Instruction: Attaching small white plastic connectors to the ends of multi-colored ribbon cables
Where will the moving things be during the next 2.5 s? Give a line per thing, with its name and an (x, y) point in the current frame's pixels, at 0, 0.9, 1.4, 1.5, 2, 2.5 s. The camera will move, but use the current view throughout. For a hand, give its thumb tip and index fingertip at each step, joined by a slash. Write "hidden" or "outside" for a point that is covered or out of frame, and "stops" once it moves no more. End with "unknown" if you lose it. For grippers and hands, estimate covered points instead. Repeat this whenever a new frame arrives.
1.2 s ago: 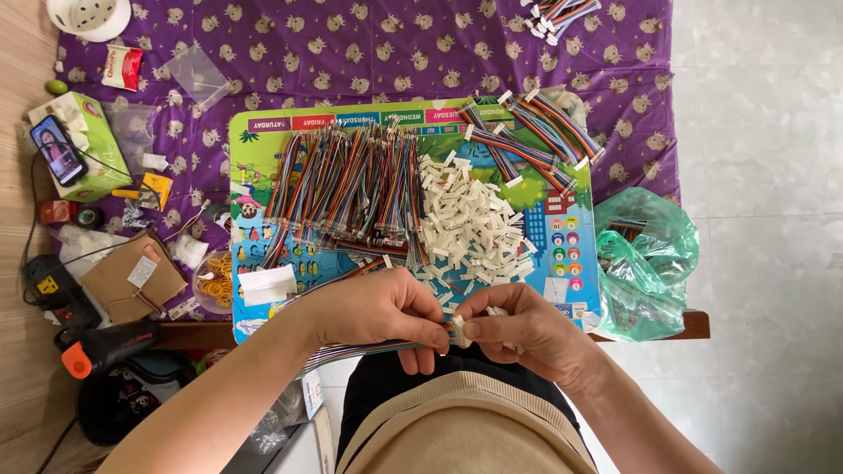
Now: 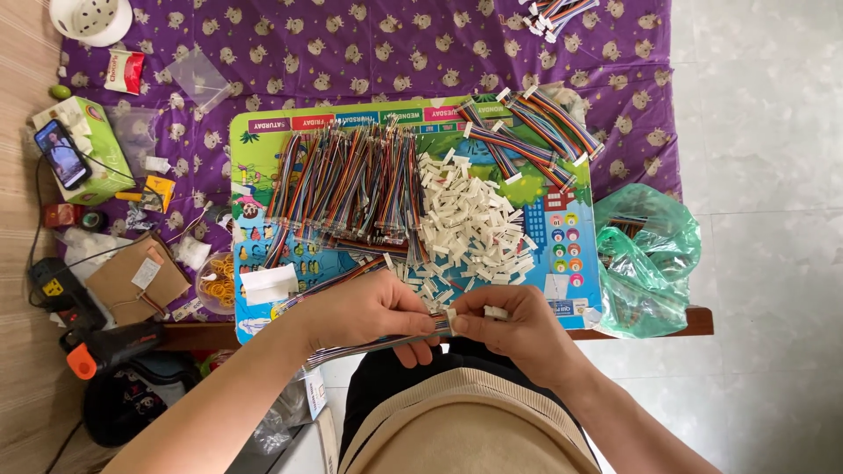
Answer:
multi-colored ribbon cable: (375, 345) (387, 338) (437, 316) (437, 317) (420, 313) (423, 307)
left hand: (436, 327)/(437, 346) (431, 304)/(435, 321) (439, 314)/(412, 334) (437, 317)/(411, 335) (434, 321)/(419, 342) (438, 313)/(434, 331)
right hand: (452, 321)/(451, 321) (453, 323)/(451, 313) (453, 312)/(456, 317) (453, 316)/(454, 318) (454, 313)/(455, 310) (445, 307)/(443, 302)

